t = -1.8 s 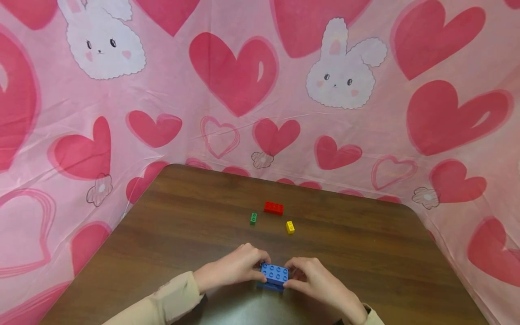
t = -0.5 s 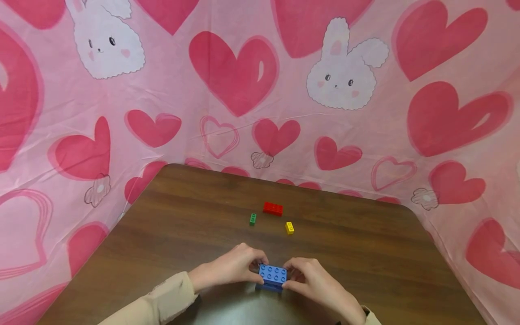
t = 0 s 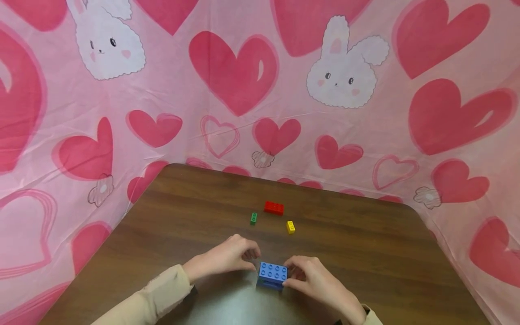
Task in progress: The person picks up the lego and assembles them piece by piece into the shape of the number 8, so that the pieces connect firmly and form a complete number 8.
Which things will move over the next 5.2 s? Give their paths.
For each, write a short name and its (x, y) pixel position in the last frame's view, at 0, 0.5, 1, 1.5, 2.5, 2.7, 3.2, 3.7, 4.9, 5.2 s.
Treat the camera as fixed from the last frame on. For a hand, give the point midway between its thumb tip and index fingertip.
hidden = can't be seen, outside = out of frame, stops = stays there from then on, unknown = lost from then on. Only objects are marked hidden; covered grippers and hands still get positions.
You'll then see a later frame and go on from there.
small green lego brick: (253, 218) (253, 218) (253, 218) (254, 217) (254, 217) (254, 218) (254, 222) (256, 227) (260, 244) (261, 247)
left hand: (258, 267) (250, 229) (253, 219) (254, 220) (255, 221) (255, 222) (254, 226) (256, 231) (261, 250) (262, 253)

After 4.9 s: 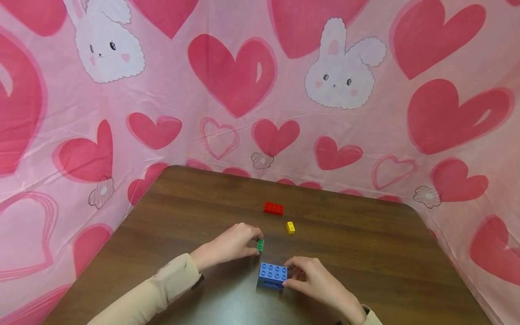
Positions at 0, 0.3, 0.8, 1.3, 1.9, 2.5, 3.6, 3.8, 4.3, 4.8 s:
small green lego brick: (260, 245) (261, 248) (263, 255) (263, 263) stops
left hand: (261, 250) (262, 254) (263, 262) (263, 270) (265, 273) stops
right hand: (283, 282) (283, 281) (283, 281) (283, 281) (283, 281) (283, 281) (283, 281) (283, 281) (286, 275) (295, 252)

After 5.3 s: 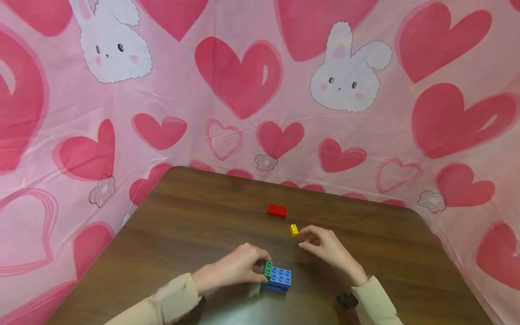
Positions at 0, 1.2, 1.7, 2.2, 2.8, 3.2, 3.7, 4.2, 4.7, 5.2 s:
small yellow lego brick: (294, 230) (293, 229) (293, 228) (293, 229) (295, 232) (294, 236) (292, 240) (292, 248) (292, 254) (293, 260)
right hand: (300, 244) (295, 233) (294, 231) (294, 233) (295, 235) (294, 240) (292, 244) (292, 252) (292, 260) (292, 267)

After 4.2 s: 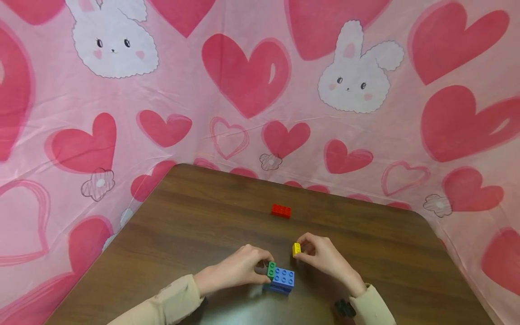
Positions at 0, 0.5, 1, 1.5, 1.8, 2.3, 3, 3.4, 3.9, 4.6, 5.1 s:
small yellow lego brick: (297, 249) (296, 256) (298, 262) (299, 264) (298, 267) (295, 272) stops
right hand: (296, 254) (296, 261) (296, 269) (297, 272) (296, 275) (293, 280) stops

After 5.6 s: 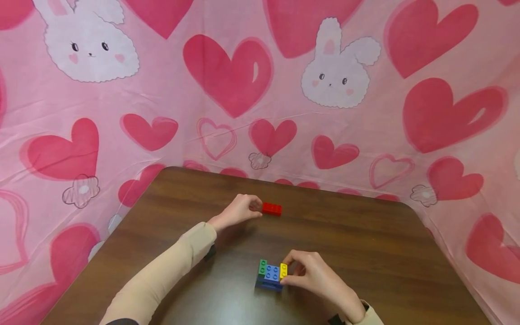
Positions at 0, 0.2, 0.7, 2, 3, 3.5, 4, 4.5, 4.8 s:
red lego brick: (272, 209) (272, 209) (273, 208) (270, 209) (272, 218) (275, 225) (274, 229) (274, 236) (274, 240)
left hand: (262, 212) (264, 209) (266, 207) (265, 209) (266, 219) (268, 226) (266, 230) (266, 238) (265, 242)

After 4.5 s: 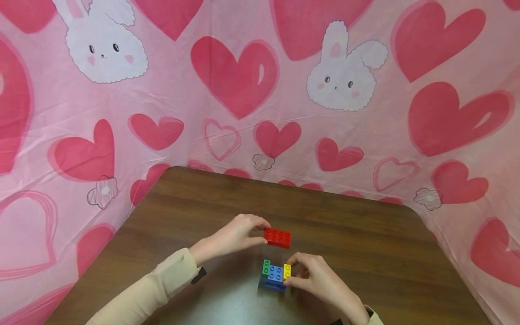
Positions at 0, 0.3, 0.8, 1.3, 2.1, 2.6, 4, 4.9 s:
red lego brick: (277, 237) (277, 241) (278, 248) (279, 254) (279, 264) stops
left hand: (269, 239) (268, 243) (268, 250) (269, 256) (270, 266) (269, 268) (268, 272) (268, 273)

